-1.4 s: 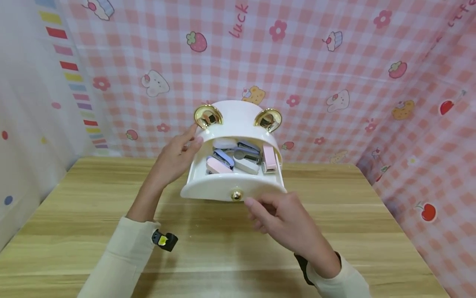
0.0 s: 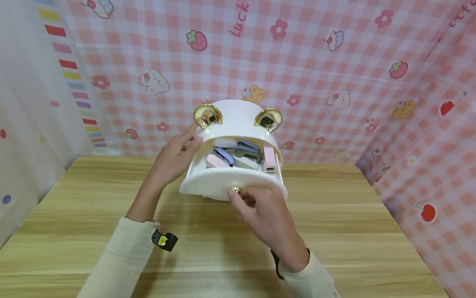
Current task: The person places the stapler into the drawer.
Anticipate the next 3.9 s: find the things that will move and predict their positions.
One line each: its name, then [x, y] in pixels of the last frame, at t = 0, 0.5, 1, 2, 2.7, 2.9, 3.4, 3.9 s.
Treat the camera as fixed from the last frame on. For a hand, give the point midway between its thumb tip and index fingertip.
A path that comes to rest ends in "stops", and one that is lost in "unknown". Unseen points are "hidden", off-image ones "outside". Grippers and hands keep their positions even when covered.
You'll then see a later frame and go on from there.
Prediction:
white drawer with gold knob: [234, 175] [234, 168] [235, 164] [236, 158] [237, 157] [237, 157] [239, 156] [239, 153]
right hand: [231, 198] [235, 187] [237, 181] [238, 171] [239, 171] [240, 170] [240, 168] [240, 164]

